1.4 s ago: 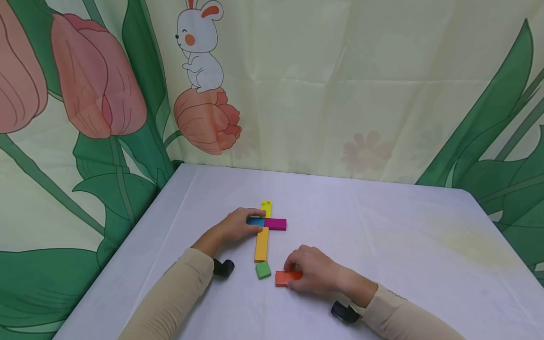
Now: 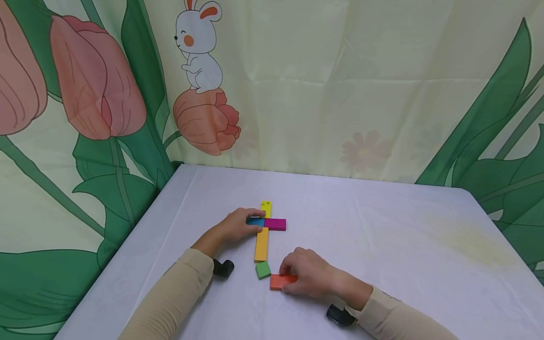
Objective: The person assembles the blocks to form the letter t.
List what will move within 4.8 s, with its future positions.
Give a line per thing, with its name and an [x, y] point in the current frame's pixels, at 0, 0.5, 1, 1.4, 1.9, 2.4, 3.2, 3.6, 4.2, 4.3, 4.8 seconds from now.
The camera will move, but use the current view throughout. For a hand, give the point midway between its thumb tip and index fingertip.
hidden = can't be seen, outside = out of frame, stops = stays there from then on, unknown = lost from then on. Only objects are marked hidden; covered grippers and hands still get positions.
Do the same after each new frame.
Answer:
right hand: [284, 285] [284, 286] [284, 286] [284, 285] [283, 284] [284, 281] [289, 272] [292, 268] [306, 255] [312, 251] [319, 245]

